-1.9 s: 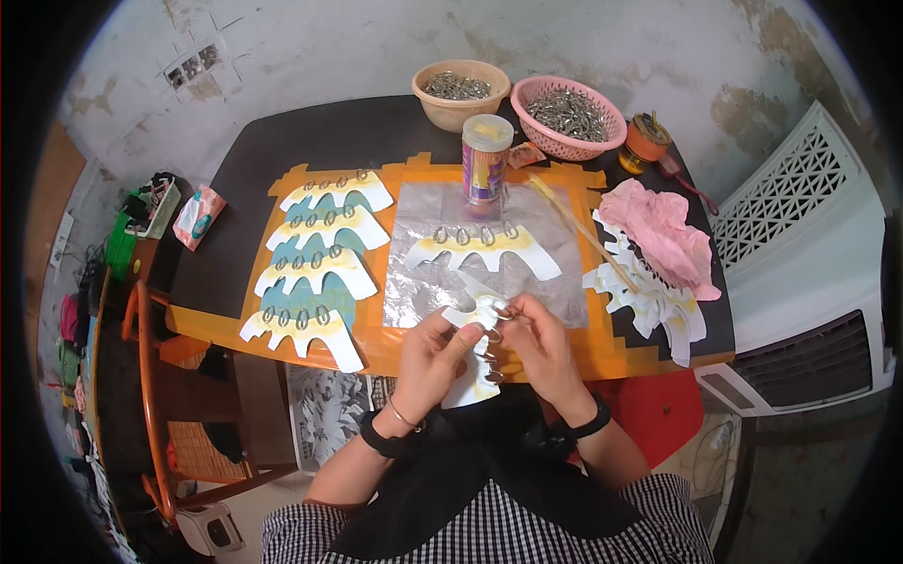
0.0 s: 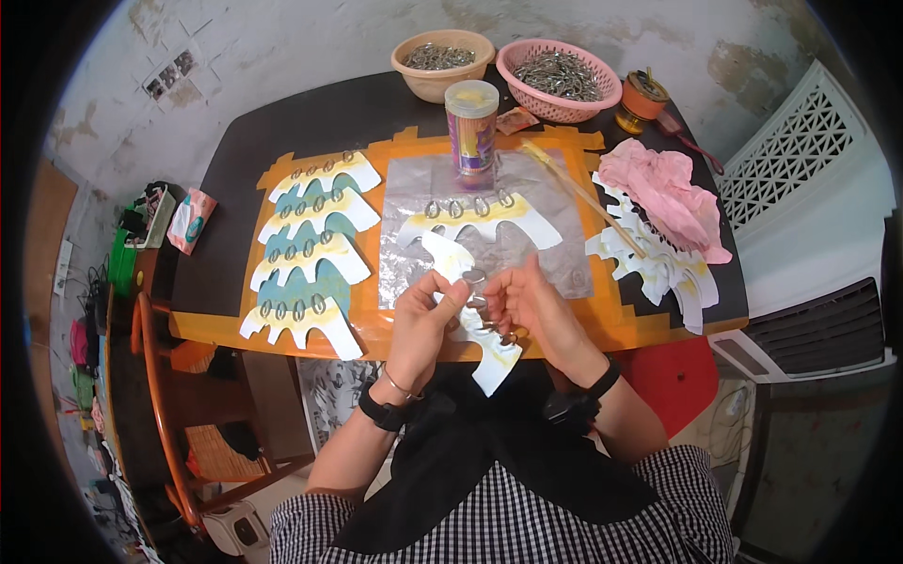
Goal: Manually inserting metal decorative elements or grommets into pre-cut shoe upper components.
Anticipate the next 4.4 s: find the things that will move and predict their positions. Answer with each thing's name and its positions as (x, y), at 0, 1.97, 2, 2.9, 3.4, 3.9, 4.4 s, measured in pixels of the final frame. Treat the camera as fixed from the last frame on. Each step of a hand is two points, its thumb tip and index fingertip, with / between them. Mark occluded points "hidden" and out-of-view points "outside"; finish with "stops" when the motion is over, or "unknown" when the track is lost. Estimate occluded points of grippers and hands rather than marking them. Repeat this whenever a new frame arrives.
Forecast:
white shoe upper piece with metal rings: (473, 313) (468, 311) (468, 310) (458, 323) (458, 320) (455, 314) (452, 313)
left hand: (466, 284)/(459, 300) (458, 291)/(448, 257) (460, 291)/(450, 256) (482, 320)/(493, 283) (489, 321)/(499, 282) (486, 325)/(492, 277) (487, 318)/(481, 272)
right hand: (533, 250)/(487, 298) (489, 322)/(495, 320) (489, 323)/(495, 320) (516, 312)/(503, 299) (509, 310)/(506, 303) (506, 316)/(502, 307) (525, 324)/(502, 311)

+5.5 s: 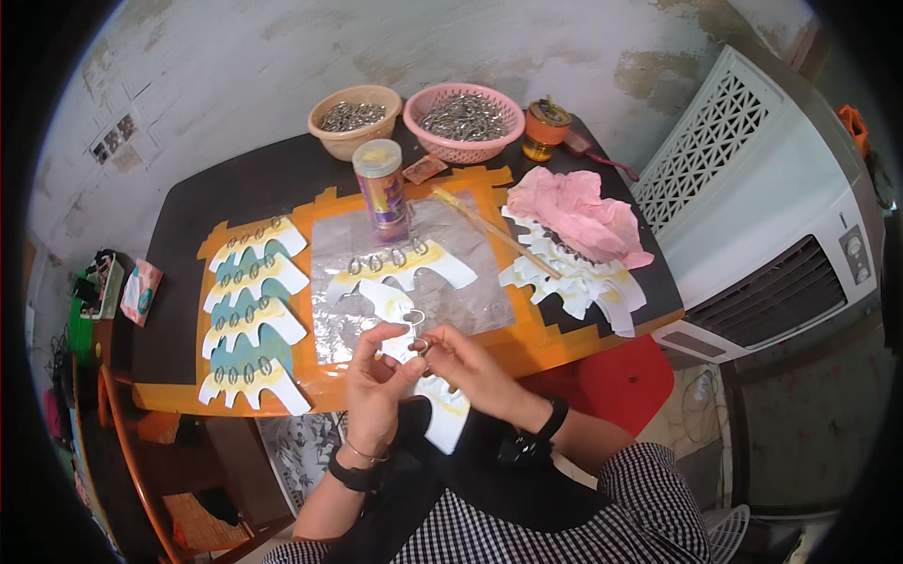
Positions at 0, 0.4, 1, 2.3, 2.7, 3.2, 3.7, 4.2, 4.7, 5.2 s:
white shoe upper piece with metal rings: (418, 360) (492, 380) (565, 279) (560, 270) stops
white shoe upper piece with metal rings: (397, 268) (397, 268) (397, 268) (397, 268) (395, 266) (410, 313) (392, 343) (390, 348) (387, 350) (381, 356)
left hand: (422, 366)/(400, 332) (472, 387)/(474, 322) (469, 379)/(467, 306) (376, 349)/(362, 327) (350, 287)/(334, 274) (355, 330)/(352, 303) (353, 359)/(354, 332) (373, 349)/(357, 333) (367, 346)/(345, 328) (365, 349)/(333, 333)
right hand: (431, 344)/(415, 343) (483, 380)/(471, 364) (573, 285)/(560, 271) (519, 257)/(507, 242) (449, 267)/(444, 240) (488, 305)/(476, 283) (378, 333)/(374, 321) (374, 329)/(377, 328) (372, 331)/(374, 327) (374, 340)/(370, 333)

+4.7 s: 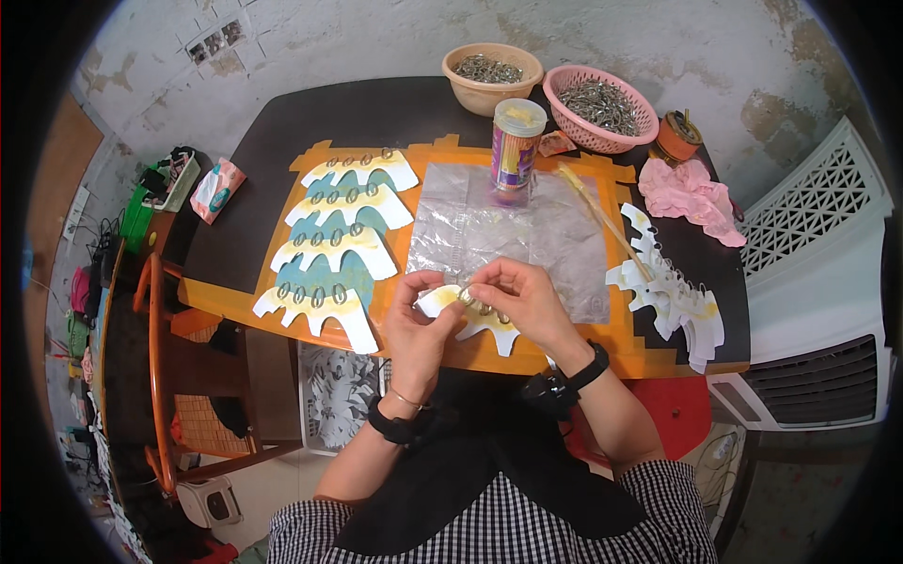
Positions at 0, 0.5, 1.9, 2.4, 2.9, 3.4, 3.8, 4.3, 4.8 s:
white shoe upper piece with metal rings: (480, 313) (471, 317) (470, 326) (458, 331) (470, 329) stops
left hand: (460, 303)/(442, 279) (456, 306)/(427, 280) (455, 329)/(449, 323) stops
right hand: (470, 290)/(472, 287) (469, 300)/(467, 292) (475, 313)/(465, 307) (461, 321)/(456, 315) (475, 317)/(468, 312) (476, 327)/(473, 319) (483, 328)/(470, 318) (479, 325)/(471, 317) (484, 330)/(476, 324)

